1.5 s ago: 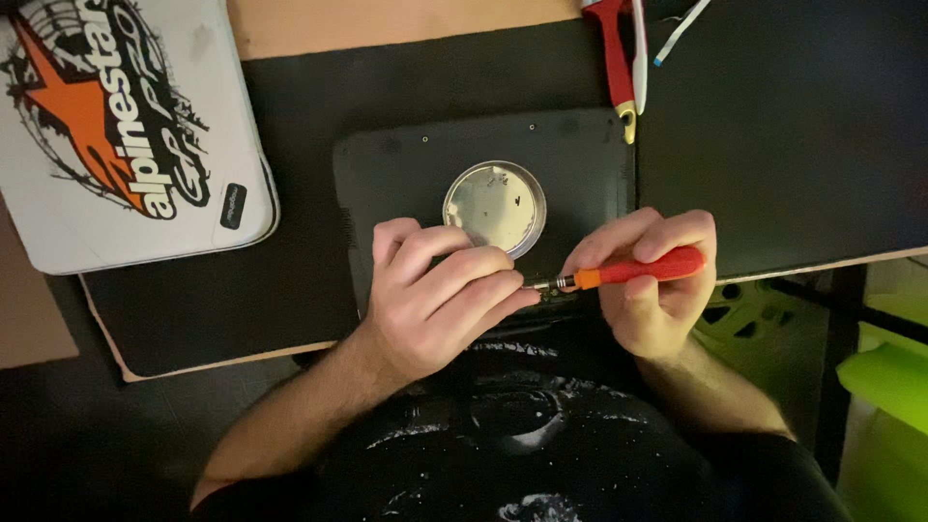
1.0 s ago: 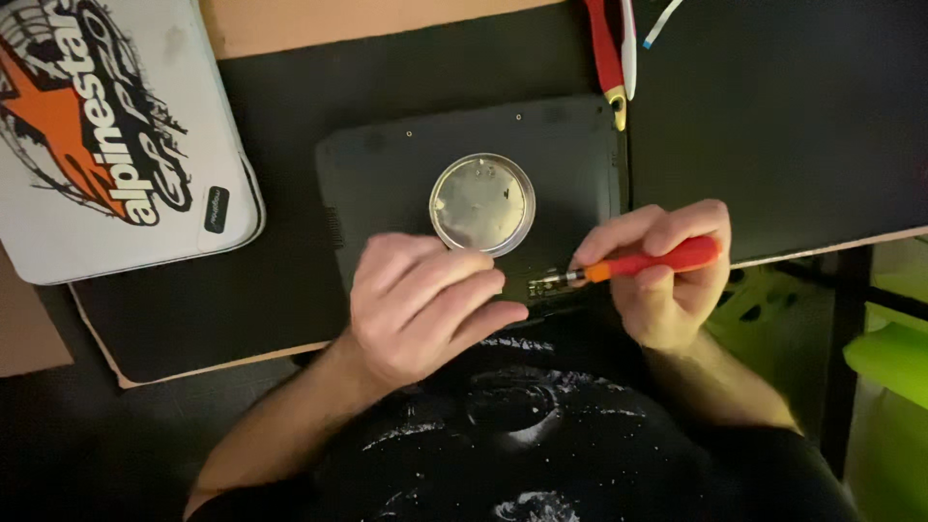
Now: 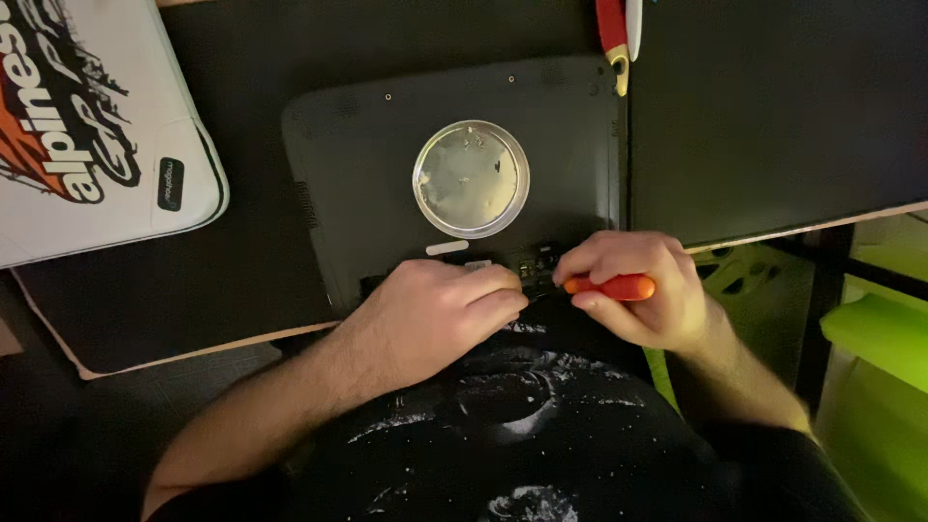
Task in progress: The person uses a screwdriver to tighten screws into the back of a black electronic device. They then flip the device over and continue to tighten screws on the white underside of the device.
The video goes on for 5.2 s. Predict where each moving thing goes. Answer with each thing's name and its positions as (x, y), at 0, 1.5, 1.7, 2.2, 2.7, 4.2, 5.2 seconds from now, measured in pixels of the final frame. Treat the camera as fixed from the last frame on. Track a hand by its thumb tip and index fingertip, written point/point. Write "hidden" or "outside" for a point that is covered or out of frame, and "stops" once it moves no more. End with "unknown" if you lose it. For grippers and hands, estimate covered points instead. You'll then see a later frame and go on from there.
orange-red screwdriver: (609, 287) (598, 265) (605, 261) (623, 249) (623, 252) (606, 269) (584, 297)
left hand: (514, 302)/(508, 305) (517, 301)/(500, 309) (516, 299)/(499, 306) (535, 298)/(537, 275) (542, 287)/(528, 285) (514, 294)/(493, 302) (518, 290)/(502, 294)
right hand: (570, 293)/(593, 277) (550, 271)/(575, 256) (560, 269)/(583, 252) (602, 256)/(632, 227) (604, 260)/(635, 234) (559, 278)/(594, 261) (553, 297)/(568, 285)

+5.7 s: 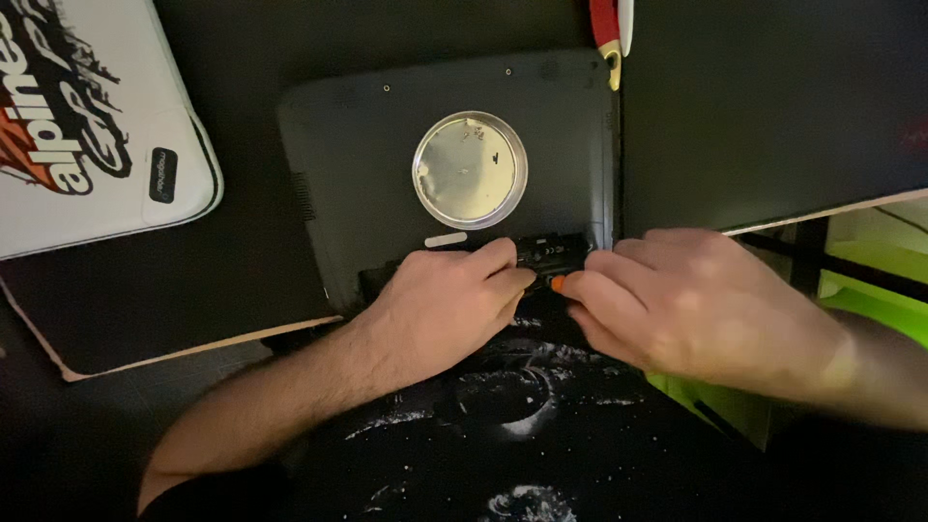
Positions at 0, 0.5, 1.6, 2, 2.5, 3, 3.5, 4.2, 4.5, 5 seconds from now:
orange-red screwdriver: (563, 284) (560, 275) hidden hidden hidden hidden hidden hidden hidden (591, 135)
left hand: (513, 293)/(514, 285) (509, 285)/(508, 288) (509, 289)/(505, 289) (513, 291)/(508, 289) (513, 285)/(503, 293) (517, 285)/(513, 287) (518, 289)/(518, 284) (518, 290)/(515, 286) (518, 290)/(508, 289) (481, 262)/(433, 244)
right hand: (565, 310)/(586, 289) (622, 271)/(598, 288) (550, 301)/(597, 309) (552, 307)/(594, 308) (625, 288)/(601, 314) (621, 280)/(608, 314) (621, 286)/(603, 318) (622, 290)/(601, 324) (622, 292)/(589, 306) (554, 130)/(565, 114)

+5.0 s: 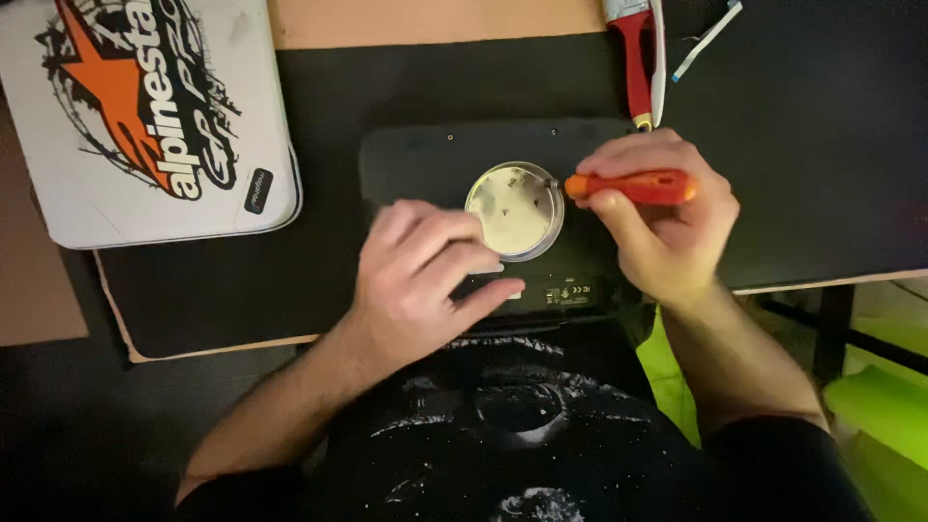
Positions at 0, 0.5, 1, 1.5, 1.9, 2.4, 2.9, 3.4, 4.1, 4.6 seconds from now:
orange-red screwdriver: (624, 187) (594, 186) (597, 183) (604, 182) (600, 232) (584, 245) (581, 264) (477, 309) (537, 309) (526, 309)
left hand: (525, 281)/(486, 262) (532, 273)/(507, 210) (529, 267)/(506, 208) (524, 255)/(506, 204) (512, 241)/(489, 227) (507, 237)/(485, 244) (464, 258)/(441, 244) (401, 334)/(397, 324) (463, 328)/(450, 306) (468, 329)/(459, 304)
right hand: (593, 180)/(604, 169) (561, 183)/(577, 172) (562, 182)/(577, 168) (571, 177)/(588, 168) (588, 235)/(601, 216) (569, 248)/(582, 230) (571, 268)/(583, 251) (446, 318)/(457, 295) (508, 307)/(530, 293) (492, 307)/(510, 293)

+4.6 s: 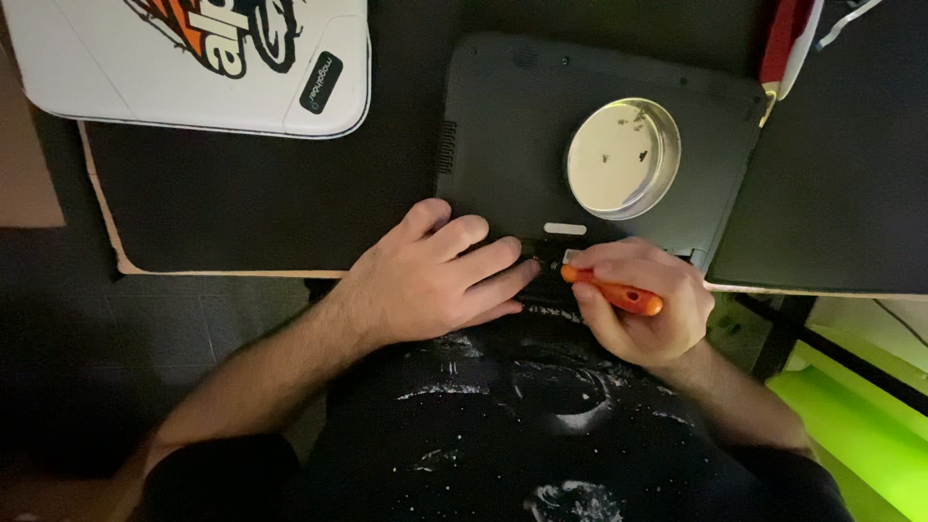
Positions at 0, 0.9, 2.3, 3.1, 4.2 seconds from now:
orange-red screwdriver: (609, 290) (576, 285) (582, 295) stops
right hand: (565, 280)/(594, 269) (567, 300)/(581, 296) (557, 297)/(578, 314) (562, 291)/(603, 315) (556, 293)/(585, 315)

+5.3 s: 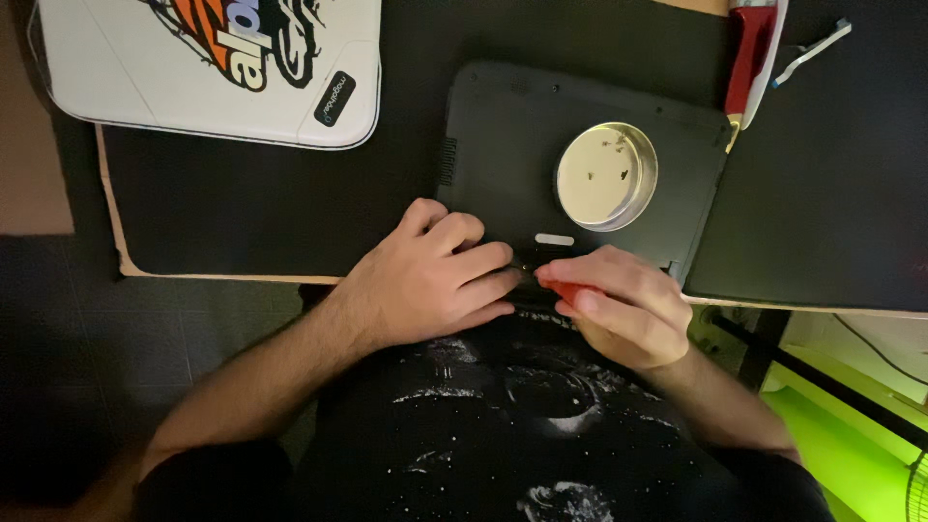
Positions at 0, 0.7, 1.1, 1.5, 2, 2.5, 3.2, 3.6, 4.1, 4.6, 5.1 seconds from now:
orange-red screwdriver: (568, 290) (574, 290) (574, 292) (653, 269) (746, 142) (742, 148) (741, 144) (727, 144) (764, 145) (773, 153) (769, 154)
left hand: (516, 301)/(506, 276) (514, 300)/(505, 276) (512, 300)/(506, 277) (521, 310)/(524, 268) (602, 243)/(592, 181) (592, 244)/(626, 119) (603, 229)/(605, 158) (604, 229)/(604, 157) (624, 234)/(620, 144) (628, 156)/(616, 151) (629, 162)/(629, 146)
right hand: (554, 303)/(568, 301) (546, 298)/(580, 306) (547, 295)/(574, 304) (597, 288)/(700, 268) (705, 147)/(820, 122) (696, 152)/(812, 133) (699, 144)/(804, 141) (686, 144)/(780, 141) (722, 143)/(833, 137) (729, 158)/(848, 144) (734, 162)/(851, 154)

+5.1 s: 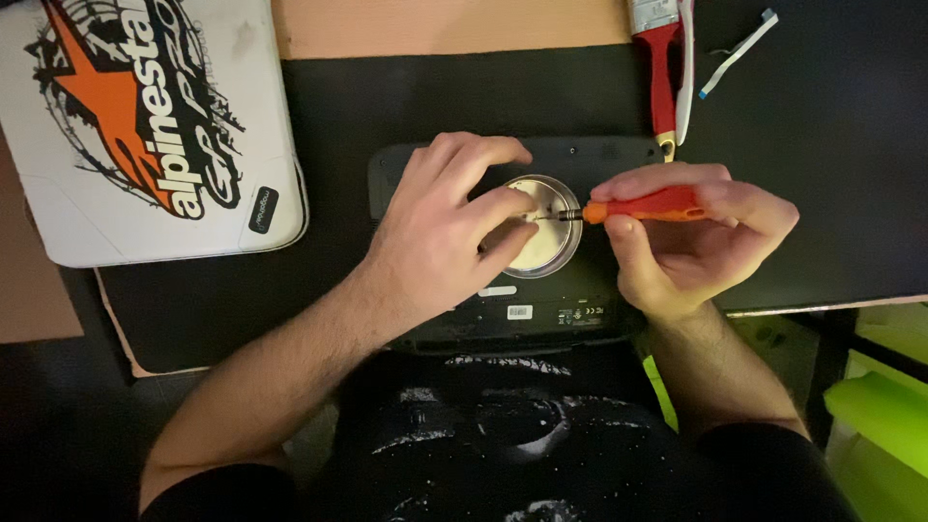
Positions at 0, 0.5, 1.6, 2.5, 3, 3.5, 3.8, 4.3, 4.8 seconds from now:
orange-red screwdriver: (641, 206) (635, 214) (630, 224) (747, 242) (700, 321) (672, 333) (667, 331) (663, 330) (637, 311)
left hand: (534, 218)/(528, 205) (539, 214)/(528, 213) (538, 215)/(525, 215) (506, 238)/(485, 270) (551, 321)/(591, 311) (567, 320)/(599, 308) (565, 322)/(599, 310) (564, 320)/(603, 307) (560, 326)/(598, 303)
right hand: (616, 214)/(708, 201) (602, 217)/(695, 204) (599, 234)/(693, 225) (722, 246)/(838, 226) (669, 316)/(758, 332) (635, 326)/(706, 349) (631, 326)/(693, 345) (628, 324)/(686, 343) (639, 332)/(651, 323)

